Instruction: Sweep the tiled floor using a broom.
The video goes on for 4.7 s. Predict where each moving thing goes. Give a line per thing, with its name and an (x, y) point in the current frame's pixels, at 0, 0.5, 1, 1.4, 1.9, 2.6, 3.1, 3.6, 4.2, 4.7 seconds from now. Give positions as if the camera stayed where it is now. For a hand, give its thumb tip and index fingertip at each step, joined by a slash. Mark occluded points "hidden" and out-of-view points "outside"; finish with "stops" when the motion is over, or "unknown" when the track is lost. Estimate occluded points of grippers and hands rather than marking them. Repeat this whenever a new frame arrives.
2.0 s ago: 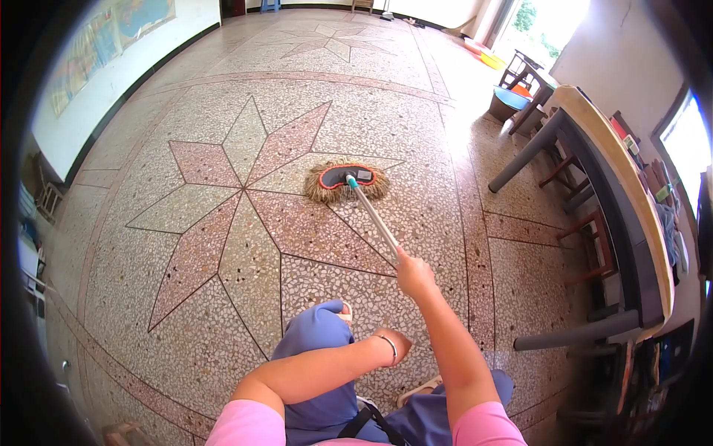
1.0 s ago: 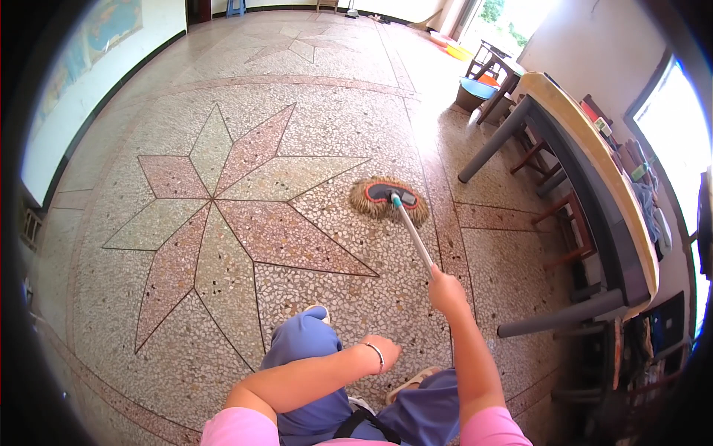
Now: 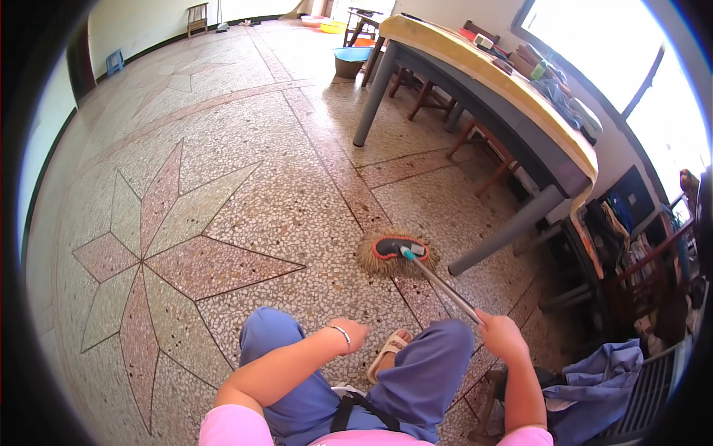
short mop-style broom with red-rimmed head and metal handle: (407, 254) (409, 206) (437, 258) (446, 214) (437, 282) (507, 299) (501, 299) (511, 255) (508, 320) (536, 307)
left hand: (359, 340)/(363, 332) (350, 327)/(352, 316) (354, 332)/(357, 322) (356, 329)/(358, 316) (364, 321)/(368, 310) (356, 332)/(358, 321) (387, 324)/(390, 313) (403, 338)/(407, 328) (414, 329)/(418, 318) (416, 335)/(421, 324)
right hand: (483, 327)/(480, 313) (450, 279)/(449, 267) (489, 352)/(491, 339) (464, 287)/(467, 274) (492, 393)/(496, 377) (481, 386)/(493, 376) (471, 397)/(483, 385) (489, 317)/(497, 308) (465, 419)/(481, 407) (500, 353)/(500, 359)

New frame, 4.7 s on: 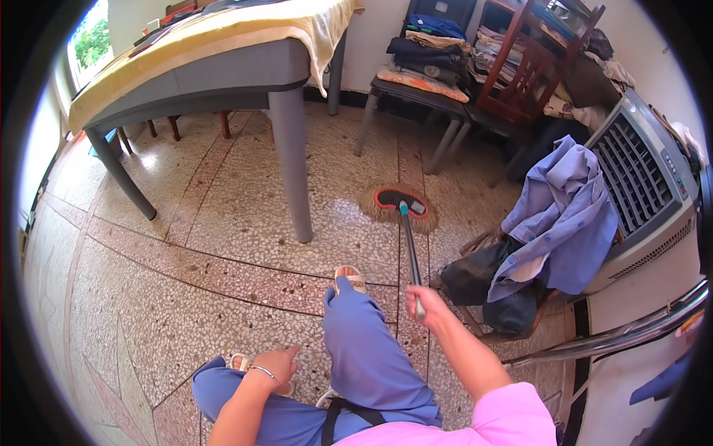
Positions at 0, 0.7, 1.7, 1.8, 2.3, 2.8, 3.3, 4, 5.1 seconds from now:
short mop-style broom with red-rimmed head and metal handle: (403, 210) (429, 202) (487, 170) (480, 171) (435, 185) (410, 150) (397, 151) (394, 146) (420, 143)
left hand: (298, 365)/(297, 348) (294, 332)/(293, 317) (306, 321)/(304, 311) (306, 323)/(304, 313) (303, 325)/(299, 315) (311, 317)/(307, 307) (306, 324)/(302, 314) (309, 329)/(307, 317) (308, 333)/(301, 325)
right hand: (408, 288)/(413, 294) (393, 226)/(393, 230) (457, 211)/(459, 215) (457, 212)/(460, 216) (359, 225)/(353, 229) (393, 205)/(396, 207) (367, 212)/(365, 217) (378, 231)/(388, 220) (378, 199)/(377, 203)

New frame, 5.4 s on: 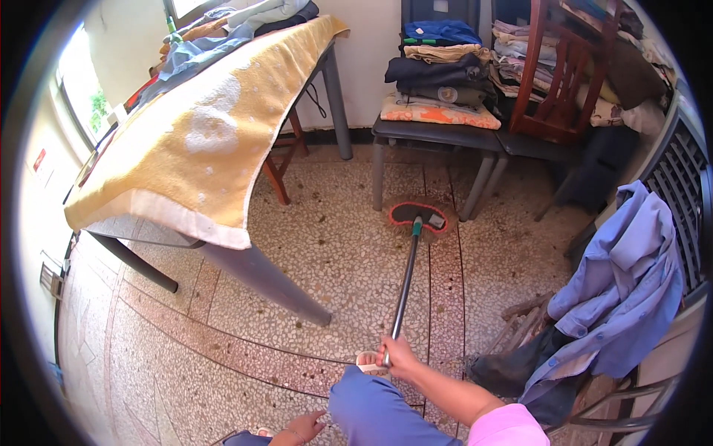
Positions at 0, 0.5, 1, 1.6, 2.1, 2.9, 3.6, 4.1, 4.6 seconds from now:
short mop-style broom with red-rimmed head and metal handle: (418, 226) (407, 175) (394, 192) (363, 298) (325, 202) (333, 250) (338, 418) outside (201, 331)
left hand: (326, 425)/(323, 411) (319, 434)/(315, 423) (320, 428)/(318, 414) (325, 435)/(324, 421) (313, 439)/(309, 427) (322, 441)/(320, 428) outside outside outside
right hand: (382, 335)/(383, 340) (389, 242)/(390, 248) (412, 288)/(416, 297) (416, 418)/(421, 422) (338, 268)/(342, 276) (388, 367)/(392, 369) outside outside (251, 376)/(257, 378)

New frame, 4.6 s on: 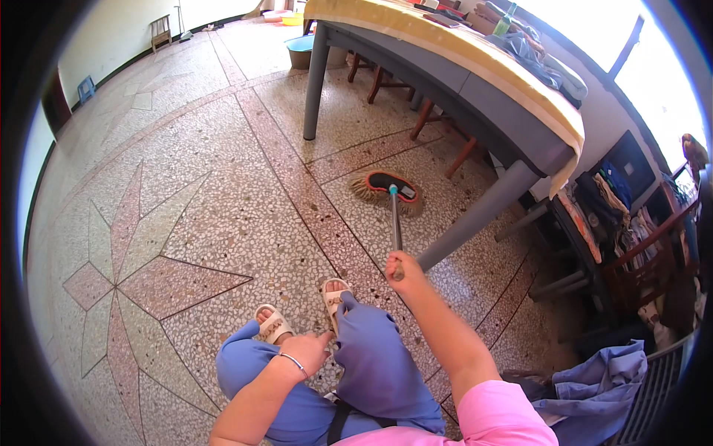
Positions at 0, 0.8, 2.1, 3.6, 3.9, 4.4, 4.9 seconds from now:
short mop-style broom with red-rimmed head and metal handle: (393, 191) (432, 193) (367, 180) (346, 125) (334, 135) (331, 111) (324, 131)
left hand: (326, 354)/(327, 335) (271, 302)/(268, 288) (280, 283)/(277, 270) (274, 253)/(271, 240) (268, 245)/(265, 233) (267, 238)/(264, 227) (267, 237)/(264, 226)
right hand: (391, 253)/(395, 258) (412, 233)/(415, 238) (385, 278)/(388, 283) (358, 189)/(362, 191) (357, 207)/(361, 209) (342, 166)/(344, 166) (345, 199)/(350, 201)

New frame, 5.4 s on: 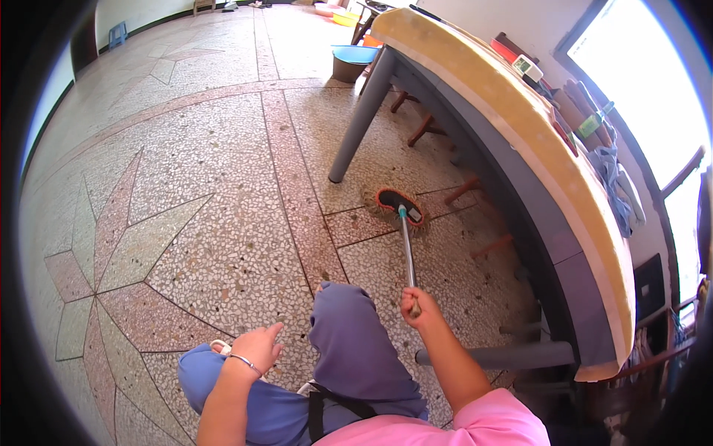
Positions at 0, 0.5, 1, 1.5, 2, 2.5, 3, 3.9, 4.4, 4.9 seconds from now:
short mop-style broom with red-rimmed head and metal handle: (402, 212) (468, 224) (479, 213) (475, 211) (458, 212) (397, 231) (417, 186) (438, 155) (378, 165) (374, 139)
left hand: (282, 349)/(281, 329) (275, 346)/(272, 328) (259, 358)/(256, 340) (270, 341)/(267, 324) (270, 347)/(267, 326) (267, 363)/(263, 343) (288, 365)/(287, 344) (259, 331)/(254, 320) (264, 333)/(259, 319) (264, 327)/(260, 312)
right hand: (406, 288)/(411, 292) (448, 268)/(451, 274) (465, 239)/(465, 242) (467, 245)/(466, 247) (413, 259)/(411, 262) (350, 286)/(345, 290) (395, 238)/(397, 241) (435, 189)/(441, 188) (369, 258)/(384, 242) (404, 197)/(405, 194)

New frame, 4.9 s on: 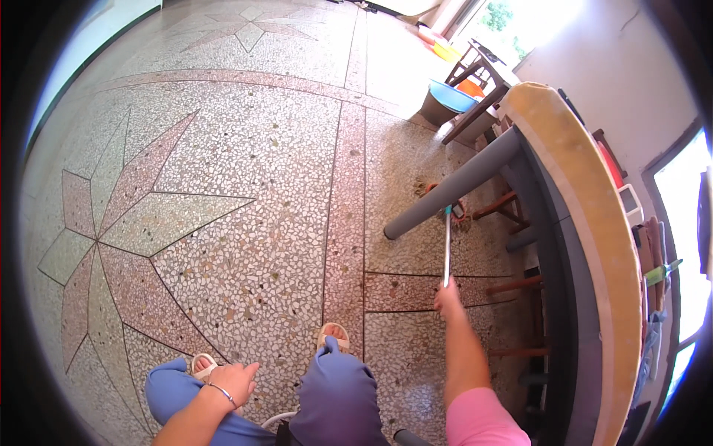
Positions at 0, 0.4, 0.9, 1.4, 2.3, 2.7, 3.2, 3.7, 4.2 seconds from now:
short mop-style broom with red-rimmed head and metal handle: (449, 212) (415, 285) (404, 291) (330, 282) (276, 268) (245, 226) (214, 324) (179, 250) (172, 336)
left hand: (265, 384)/(265, 365) (262, 397)/(264, 377) (264, 404)/(265, 383) (262, 407)/(266, 385) (253, 400)/(251, 385) (249, 390)/(247, 375) (259, 407)/(261, 385) (242, 386)/(240, 371) (252, 410)/(250, 389)
right hand: (455, 285)/(457, 282) (389, 426)/(398, 423) (397, 416)/(401, 416) (388, 423)/(391, 424) (396, 376)/(395, 348) (318, 319)/(318, 298) (374, 421)/(369, 403) (277, 360)/(265, 336) (319, 409)/(308, 392)

